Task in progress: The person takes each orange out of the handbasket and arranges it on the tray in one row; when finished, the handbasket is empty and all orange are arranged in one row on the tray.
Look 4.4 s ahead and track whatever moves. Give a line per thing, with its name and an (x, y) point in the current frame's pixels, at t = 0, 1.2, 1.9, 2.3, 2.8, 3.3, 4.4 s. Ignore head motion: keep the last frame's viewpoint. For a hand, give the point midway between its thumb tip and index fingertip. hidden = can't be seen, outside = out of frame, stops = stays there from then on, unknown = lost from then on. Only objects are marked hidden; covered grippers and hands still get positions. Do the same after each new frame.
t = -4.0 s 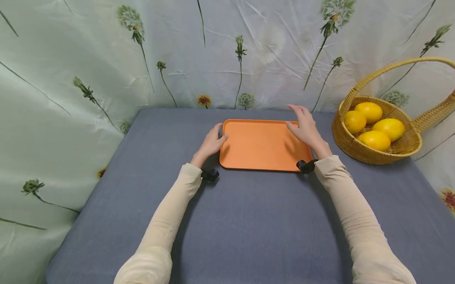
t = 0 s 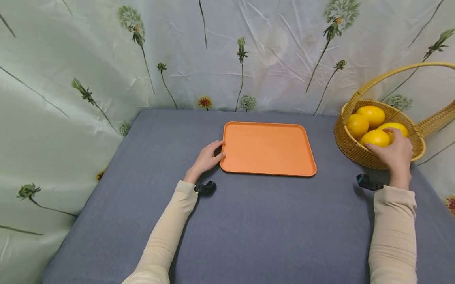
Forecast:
yellow-orange citrus fruit: (375, 140) (383, 123) (358, 118) (339, 117) (310, 121) (280, 126) (242, 135)
right hand: (379, 135) (388, 121) (363, 117) (341, 116) (310, 119) (278, 125) (238, 134)

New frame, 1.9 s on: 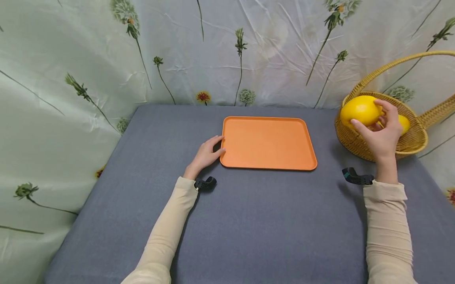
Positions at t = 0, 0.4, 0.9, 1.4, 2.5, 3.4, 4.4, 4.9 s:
yellow-orange citrus fruit: (361, 112) (340, 111) (311, 116) (280, 121) (242, 131) (230, 128) (231, 117) (231, 118)
right hand: (365, 111) (343, 110) (311, 113) (278, 119) (237, 129) (226, 126) (227, 116) (230, 117)

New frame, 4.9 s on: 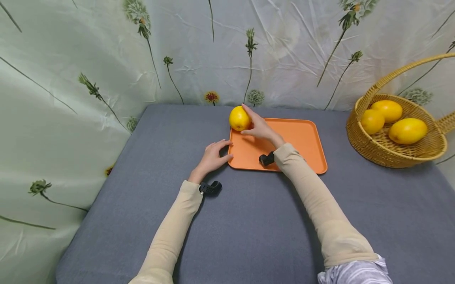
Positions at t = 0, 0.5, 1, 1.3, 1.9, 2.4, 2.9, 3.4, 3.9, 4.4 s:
right hand: (239, 118) (255, 118) (284, 118) (305, 117) (343, 117) (371, 114) (386, 113) (383, 112) (378, 113) (370, 115)

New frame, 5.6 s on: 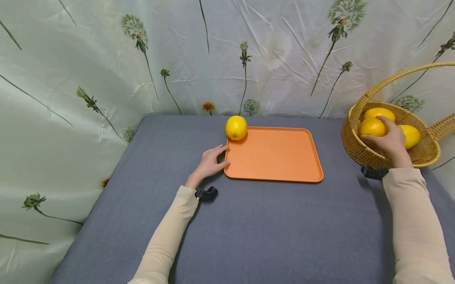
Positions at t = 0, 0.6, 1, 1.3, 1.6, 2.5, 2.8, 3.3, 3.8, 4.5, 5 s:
yellow-orange citrus fruit: (372, 129) (376, 127) (377, 125) (378, 124) (374, 124) (343, 123) (327, 123) (307, 125) (293, 124) (272, 126) (265, 129)
right hand: (372, 124) (376, 122) (376, 121) (377, 121) (372, 122) (341, 124) (326, 125) (305, 126) (290, 125) (269, 126) (260, 128)

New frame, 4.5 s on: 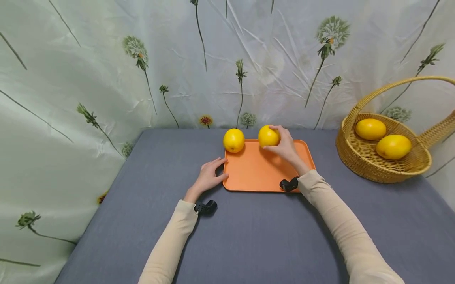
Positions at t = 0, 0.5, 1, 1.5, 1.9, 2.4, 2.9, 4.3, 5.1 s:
yellow-orange citrus fruit: (269, 136) (262, 139) (256, 141) stops
right hand: (265, 137) (257, 139) (252, 140) (251, 139) (252, 140) (260, 141) (274, 141) (322, 136) (361, 136)

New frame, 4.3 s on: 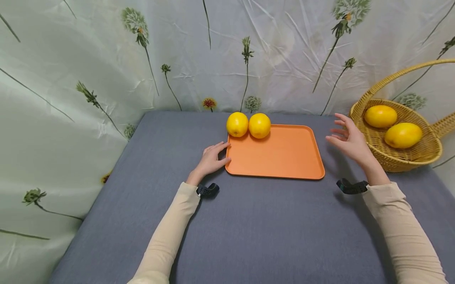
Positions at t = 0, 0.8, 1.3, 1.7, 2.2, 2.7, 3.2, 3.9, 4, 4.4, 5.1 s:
yellow-orange citrus fruit: (403, 135) (403, 135) (403, 135) (403, 135) (401, 135) (398, 134) (398, 134) (392, 135) (392, 134) (392, 130) (389, 126)
right hand: (331, 124) (371, 126) (399, 129) (413, 130) (412, 127) (406, 126) (404, 128) (395, 129) (395, 129) (397, 125) (393, 124)

